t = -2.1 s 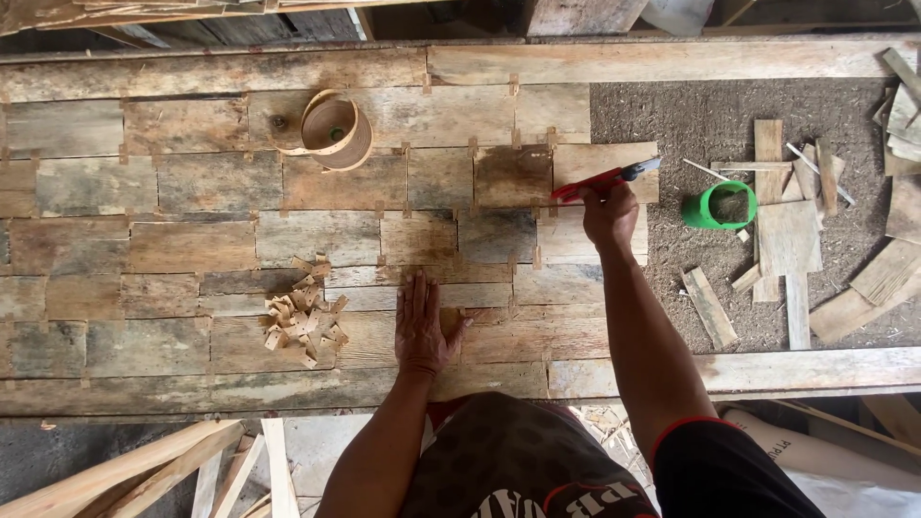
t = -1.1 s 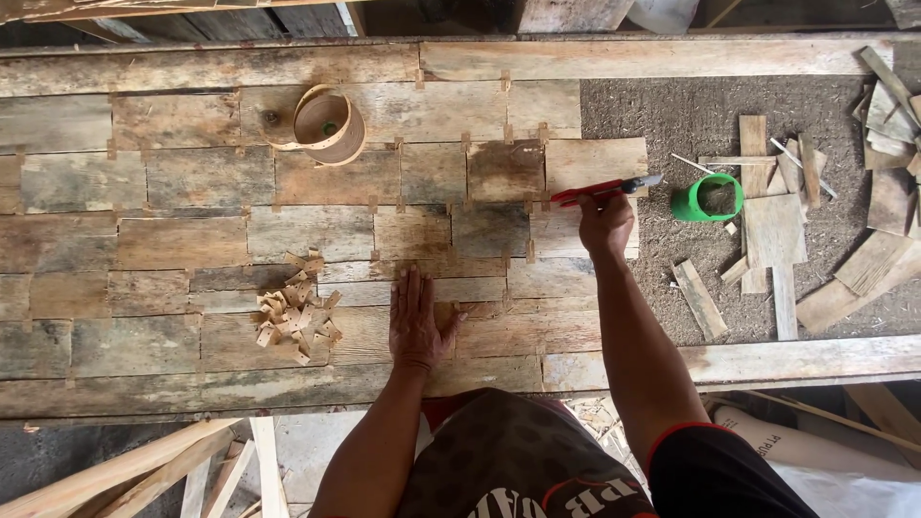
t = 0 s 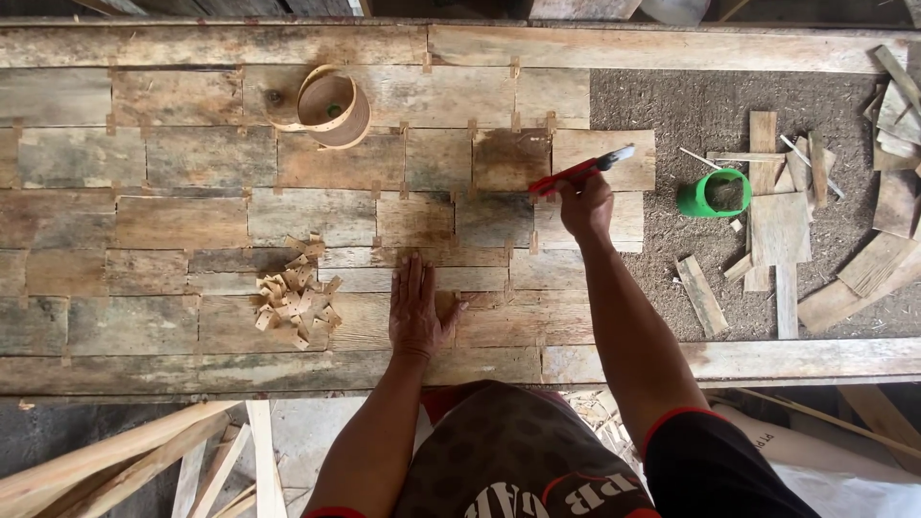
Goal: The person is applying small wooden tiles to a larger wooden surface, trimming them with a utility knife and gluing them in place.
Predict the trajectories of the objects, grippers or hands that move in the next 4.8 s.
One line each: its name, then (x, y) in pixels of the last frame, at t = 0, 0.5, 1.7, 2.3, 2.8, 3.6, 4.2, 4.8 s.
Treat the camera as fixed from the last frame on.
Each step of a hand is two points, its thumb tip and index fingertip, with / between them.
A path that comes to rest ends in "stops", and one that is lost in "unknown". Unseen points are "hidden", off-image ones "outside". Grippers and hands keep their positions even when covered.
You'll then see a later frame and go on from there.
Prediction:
red utility knife: (580, 171) (579, 186) (570, 225) (571, 235) (553, 215) (553, 215) (553, 225) (552, 230)
left hand: (466, 304)/(427, 263) (467, 301)/(427, 260) (464, 302)/(426, 258) (465, 305)/(426, 258) (468, 310)/(429, 258) (467, 360)/(436, 309) (459, 361)/(434, 306) (460, 363)/(435, 305)
right hand: (558, 186)/(561, 187) (559, 201)/(558, 201) (558, 234)/(566, 233) (559, 240)/(564, 241) (537, 224)/(543, 225) (536, 223)/(542, 224) (532, 236)/(541, 235) (531, 238)/(537, 237)

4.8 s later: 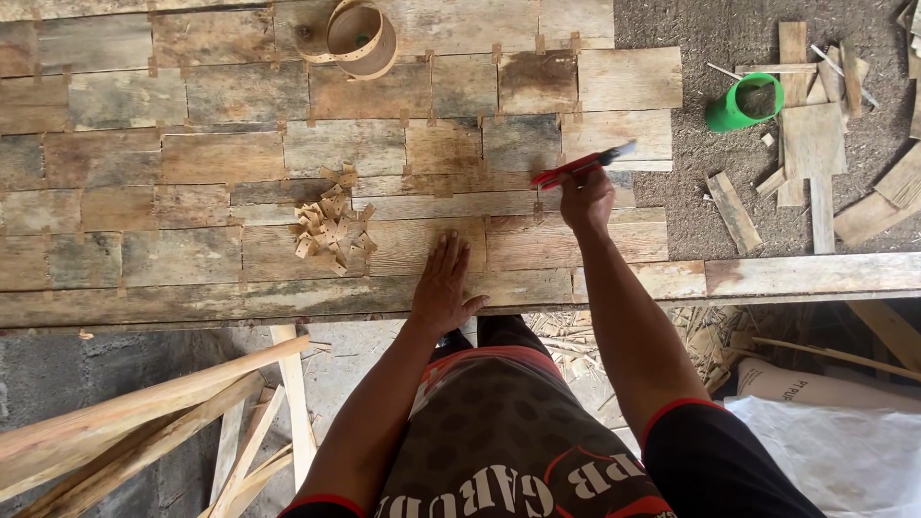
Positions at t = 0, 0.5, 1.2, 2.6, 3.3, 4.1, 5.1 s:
red utility knife: (583, 165) (584, 158) (590, 143) (577, 191) (640, 234) (632, 288) (676, 278)
left hand: (491, 299)/(465, 243) (488, 303)/(465, 242) (489, 303)/(467, 240) (486, 302)/(465, 240) (481, 309)/(462, 253) (452, 349)/(436, 299) (464, 363)/(428, 321)
right hand: (561, 175)/(567, 174) (564, 168)/(573, 166) (569, 150)/(577, 149) (561, 200)/(570, 200) (617, 237)/(611, 237) (609, 281)/(617, 277) (664, 293)/(672, 285)

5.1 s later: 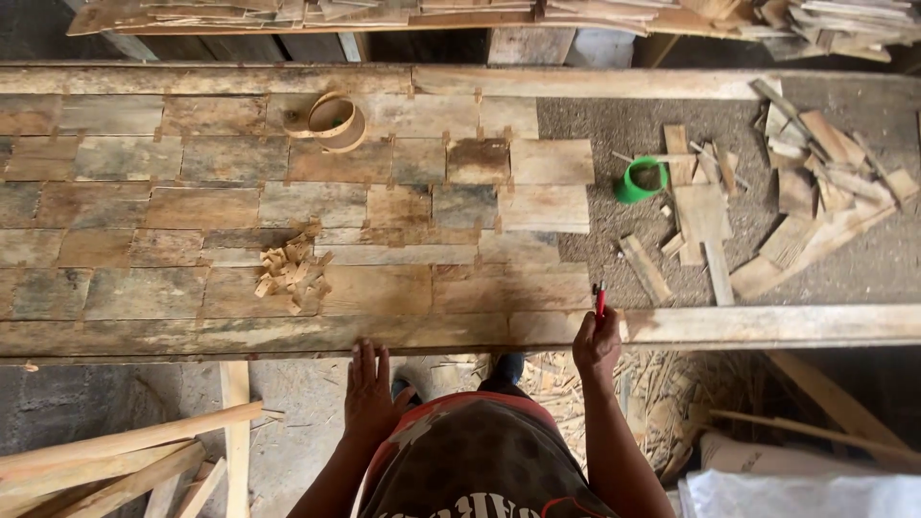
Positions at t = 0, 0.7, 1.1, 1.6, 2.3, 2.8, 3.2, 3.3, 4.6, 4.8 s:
red utility knife: (600, 304) (615, 281) (617, 283) (608, 279) hidden hidden hidden hidden hidden hidden
left hand: (413, 387)/(380, 345) (417, 348)/(361, 331) (415, 357)/(363, 336) (379, 279)/(344, 266) (370, 248)/(331, 231) (381, 245)/(343, 229) (381, 242)/(343, 229) stops
right hand: (591, 316)/(598, 310) (609, 292)/(629, 283) (608, 299)/(636, 283) (586, 304)/(615, 273) (427, 146)/(431, 113) (346, 37)/outside (262, 49)/outside (235, 49)/(207, 0) (242, 15)/(198, 3) (220, 38)/outside

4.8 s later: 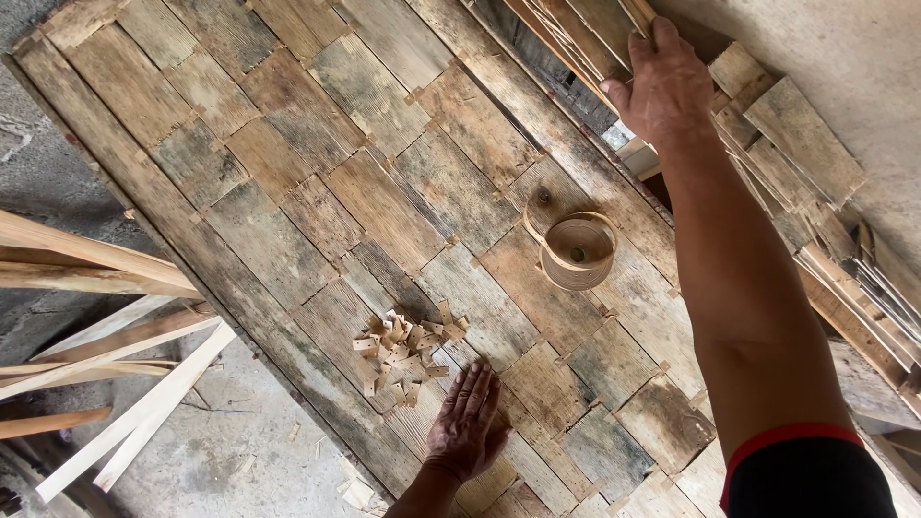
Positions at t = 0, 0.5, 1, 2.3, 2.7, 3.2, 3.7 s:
bunch of wide wooden tiles: (630, 23) (621, 23) (611, 26) (564, 64) (569, 79) (612, 116) (809, 225)
split wooden veneer tile: hidden hidden hidden hidden hidden (597, 191) (571, 149)
right hand: (607, 88)/(642, 30) (630, 50)/(648, 51) (633, 60)/(645, 61) (619, 115)/(608, 96) (622, 117)/(617, 105) (665, 175)/(664, 157) (767, 324)/(754, 310)

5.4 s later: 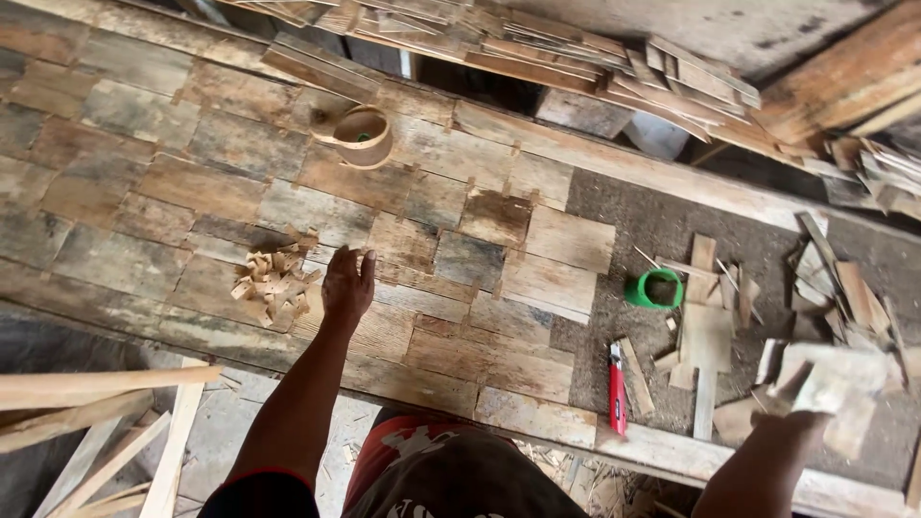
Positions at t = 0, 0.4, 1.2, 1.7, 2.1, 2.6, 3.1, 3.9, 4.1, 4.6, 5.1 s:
green plastic cup: (655, 289) (655, 289) (655, 289) (655, 289) (655, 289) (655, 313) (735, 341) (723, 368) (674, 342) (499, 238) (472, 224)
bunch of wide wooden tiles: (835, 386) (804, 408) stops
split wooden veneer tile: (319, 69) (319, 69) (308, 74) (298, 74) (351, 140) (504, 283) (546, 286) (542, 247) (515, 229) (359, 272) (420, 293)
left hand: (372, 253)/(357, 248) (334, 165)/(331, 162) (339, 95)/(304, 110) (311, 97)/(306, 96) (350, 171)/(345, 153) (487, 320)/(481, 289) (527, 323)/(522, 295) (520, 275)/(519, 258) (500, 260)/(492, 238) (363, 318)/(348, 293) (409, 341)/(404, 311)
right hand: (856, 399)/(830, 400) (654, 382)/(699, 381) (604, 398)/(626, 381) (593, 362)/(611, 347) (631, 349)/(690, 329) (627, 323)/(675, 293) (699, 333)/(753, 332) (696, 365)/(748, 357) (645, 340)/(693, 322) (487, 259)/(507, 211) (466, 250)/(491, 193)

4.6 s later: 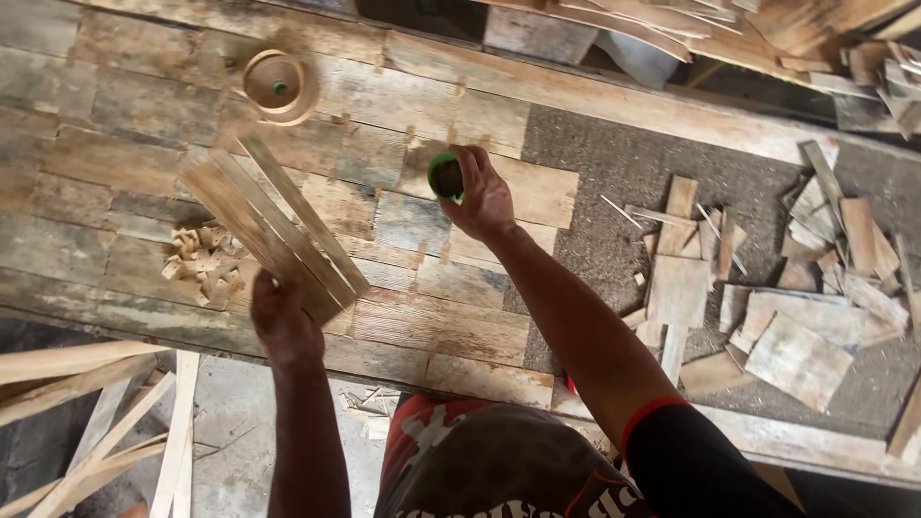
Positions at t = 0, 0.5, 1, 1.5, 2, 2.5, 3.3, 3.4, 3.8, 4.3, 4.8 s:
green plastic cup: (448, 177) (420, 163) stops
split wooden veneer tile: (276, 230) (353, 248) (486, 210) (530, 215) (539, 213) (556, 192) (583, 156) stops
left hand: (298, 275)/(283, 250) (350, 295)/(345, 265) (455, 239)/(462, 217) (488, 234)/(490, 206) (505, 228)/(515, 208) (501, 194)/(502, 181) (497, 168)/(515, 147) (494, 169)/(516, 146) (486, 170)/(517, 147) (493, 169)/(513, 147) (493, 169)/(509, 149)
right hand: (442, 201)/(456, 145) (420, 192)/(438, 126) (548, 173)/(547, 152) (589, 181)/(590, 160) (595, 176)/(593, 159) (619, 172)/(616, 169) (638, 174)/(640, 176) (637, 172)/(638, 174) (638, 167)/(641, 169) (633, 167)/(638, 168) (621, 172)/(639, 168)

